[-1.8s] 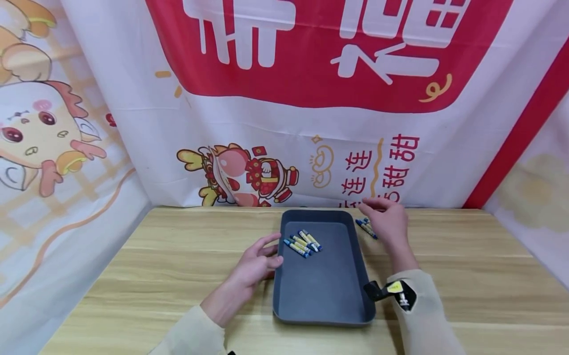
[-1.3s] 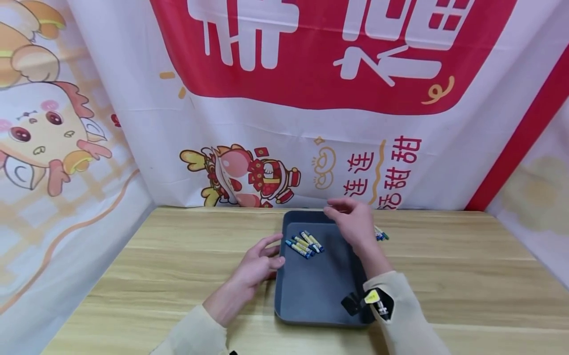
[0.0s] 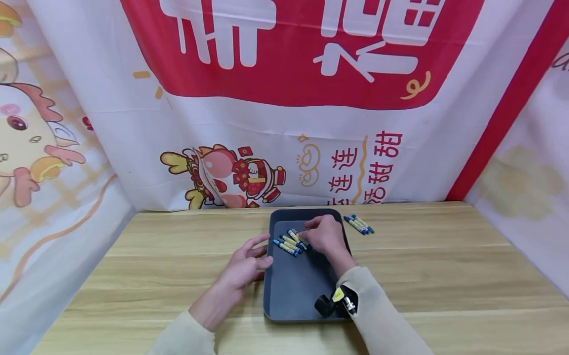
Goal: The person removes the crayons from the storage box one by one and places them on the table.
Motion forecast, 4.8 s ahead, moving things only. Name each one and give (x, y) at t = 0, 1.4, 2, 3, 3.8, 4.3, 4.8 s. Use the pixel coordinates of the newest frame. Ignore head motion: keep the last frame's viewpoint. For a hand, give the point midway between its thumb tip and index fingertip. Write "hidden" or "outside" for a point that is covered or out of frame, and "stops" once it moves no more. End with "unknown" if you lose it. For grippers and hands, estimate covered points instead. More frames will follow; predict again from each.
dark crayon with yellow wrapper: (300, 238) (299, 237) (298, 235) (302, 217) (331, 204) (358, 201) (364, 206)
right hand: (297, 230) (294, 238) (295, 234) (298, 217) (326, 202) (353, 199) (359, 204)

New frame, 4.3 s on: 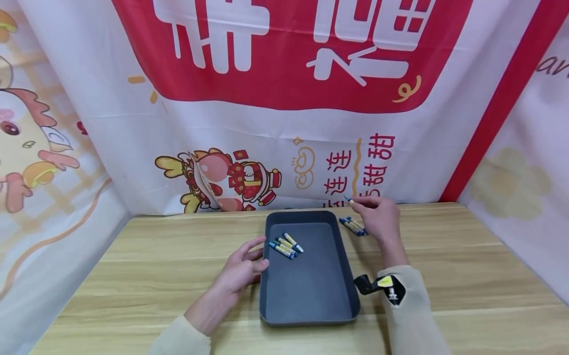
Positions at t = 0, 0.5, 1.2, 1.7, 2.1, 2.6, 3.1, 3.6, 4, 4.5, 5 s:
dark crayon with yellow wrapper: (352, 202) (358, 207) (360, 218) (358, 219) (357, 221) (356, 221) (358, 221) stops
right hand: (347, 201) (354, 206) (356, 215) (356, 216) (355, 217) (354, 218) (356, 216) (357, 203) (356, 194) (354, 193) (352, 192)

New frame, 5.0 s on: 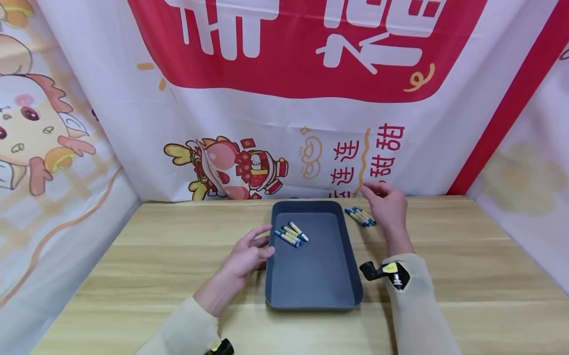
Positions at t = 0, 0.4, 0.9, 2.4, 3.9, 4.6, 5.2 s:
white crayon with yellow wrapper: (298, 231) (298, 231) (298, 231) (298, 231) (296, 229) (299, 214) (301, 209)
right hand: (359, 184) (358, 183) (349, 180) (296, 208) (291, 228) (294, 213) (297, 207)

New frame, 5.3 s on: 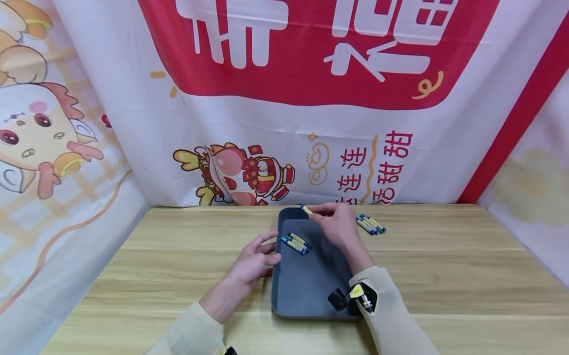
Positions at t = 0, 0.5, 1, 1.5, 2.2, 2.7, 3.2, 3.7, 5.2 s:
white crayon with yellow wrapper: (309, 212) (337, 200) (363, 195) (379, 200) (379, 212) (377, 219) (377, 220) (381, 224) (381, 224)
right hand: (306, 211) (332, 199) (357, 194) (374, 199) (376, 212) (374, 217) (374, 219) (373, 201) (302, 214)

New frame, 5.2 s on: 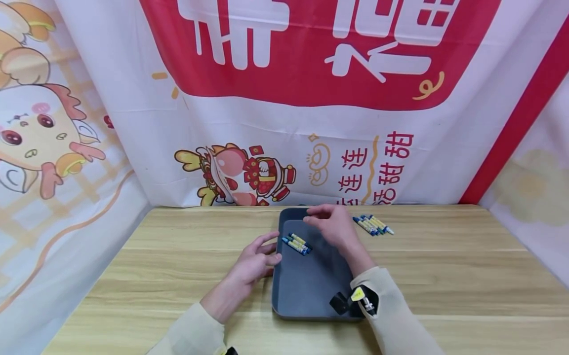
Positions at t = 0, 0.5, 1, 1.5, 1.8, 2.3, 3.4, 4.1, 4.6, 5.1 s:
gray crayon with yellow wrapper: (300, 240) (300, 240) (300, 240) (299, 239) (300, 239) (300, 239) (305, 227) (319, 214) (353, 201) (376, 206)
right hand: (303, 214) (299, 224) (297, 233) (296, 238) (295, 240) (296, 239) (301, 226) (315, 212) (349, 201) (372, 207)

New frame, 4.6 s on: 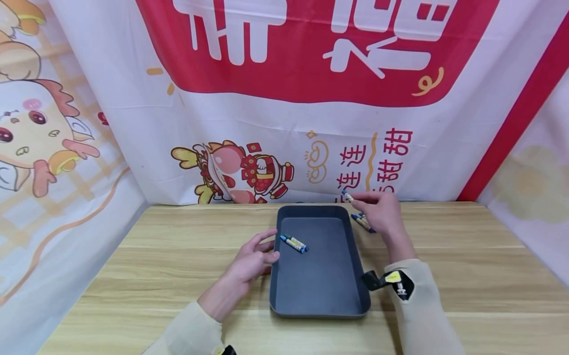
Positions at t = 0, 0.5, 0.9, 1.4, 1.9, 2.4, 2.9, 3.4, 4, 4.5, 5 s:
gray crayon with yellow wrapper: (351, 199) (375, 204) (379, 211) (379, 215) (380, 216) (380, 217) (385, 221) stops
right hand: (347, 199) (371, 205) (376, 211) (377, 214) (378, 215) (379, 215) (373, 204) (361, 191) (330, 190) (306, 202) (301, 211)

